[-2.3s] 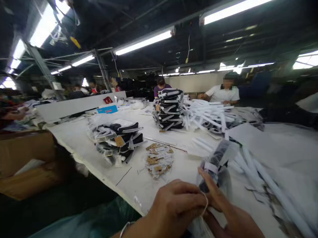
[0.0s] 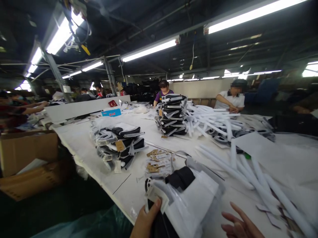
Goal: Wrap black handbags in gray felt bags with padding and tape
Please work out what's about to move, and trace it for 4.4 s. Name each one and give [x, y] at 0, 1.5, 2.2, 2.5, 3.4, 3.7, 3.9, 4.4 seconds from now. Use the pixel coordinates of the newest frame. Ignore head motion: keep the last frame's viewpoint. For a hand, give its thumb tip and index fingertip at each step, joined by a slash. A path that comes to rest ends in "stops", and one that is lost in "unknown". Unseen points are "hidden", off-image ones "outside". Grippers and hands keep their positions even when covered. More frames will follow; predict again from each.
bunch of coiled gray straps: hidden hidden [240, 133] [240, 133] [240, 133] [243, 137] [244, 136] [256, 112]

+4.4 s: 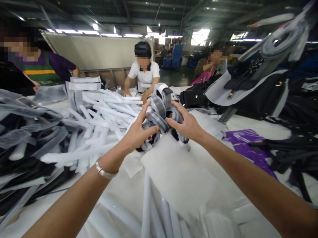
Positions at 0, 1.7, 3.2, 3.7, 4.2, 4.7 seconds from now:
bunch of coiled gray straps: [161, 119] [152, 197] [145, 218] stops
green lighter: hidden hidden [158, 173] outside hidden hidden
right hand: [166, 122]/[169, 105] [163, 166]/[156, 153] [162, 178]/[160, 174] outside unknown

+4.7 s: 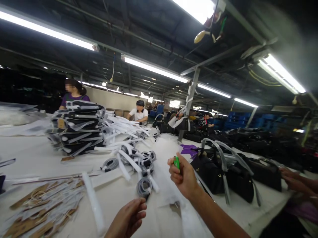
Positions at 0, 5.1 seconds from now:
left hand: [143, 197]/[143, 200] [133, 191]/[134, 174]
right hand: [178, 152]/[170, 162] [145, 222]/[138, 217]

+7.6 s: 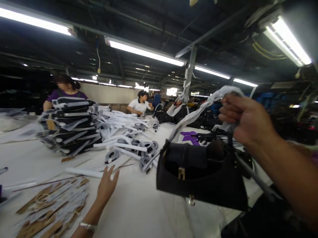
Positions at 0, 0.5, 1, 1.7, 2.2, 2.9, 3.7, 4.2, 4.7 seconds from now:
black handbag with gold clasp: [201, 175] outside [136, 214] [131, 214] [130, 219] stops
left hand: [119, 169]/[116, 165] outside/[94, 220] outside/[94, 232] outside/[133, 219] unknown
right hand: [224, 95]/[228, 102] [150, 142]/[151, 149] [158, 182]/[155, 180] outside/[140, 214] outside/[143, 230] [129, 223]/[134, 223] [141, 232]/[135, 212] [176, 161]/[180, 156] [168, 159]/[165, 154]

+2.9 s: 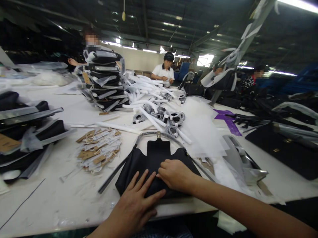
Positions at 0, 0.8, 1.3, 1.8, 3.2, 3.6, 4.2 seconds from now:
black handbag with gold clasp: [157, 171] [156, 171] [156, 171] [157, 172] [159, 164] [159, 164] [159, 168]
translucent white padding sheet: hidden [198, 124] [198, 124] [201, 123] [161, 166] [162, 167] [160, 172]
translucent white padding sheet: hidden hidden hidden [198, 115] [181, 134] stops
left hand: [149, 205]/[165, 191] [158, 193]/[170, 188] unknown
right hand: [158, 175]/[162, 177] [169, 186]/[163, 168] [208, 136]/[215, 132] [208, 130]/[202, 124] [168, 187]/[160, 177] [169, 191]/[161, 177] [174, 178]/[162, 172]

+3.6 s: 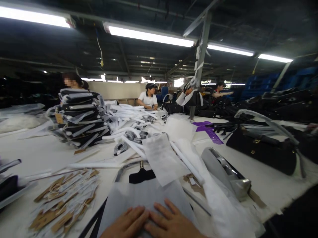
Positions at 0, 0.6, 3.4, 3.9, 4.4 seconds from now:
black handbag with gold clasp: [144, 202] [142, 207] [139, 188] [142, 194] [144, 200]
translucent white padding sheet: [147, 205] [144, 213] [146, 195] [151, 200] [156, 204]
right hand: outside/[144, 222] [159, 218]/[145, 214] unknown

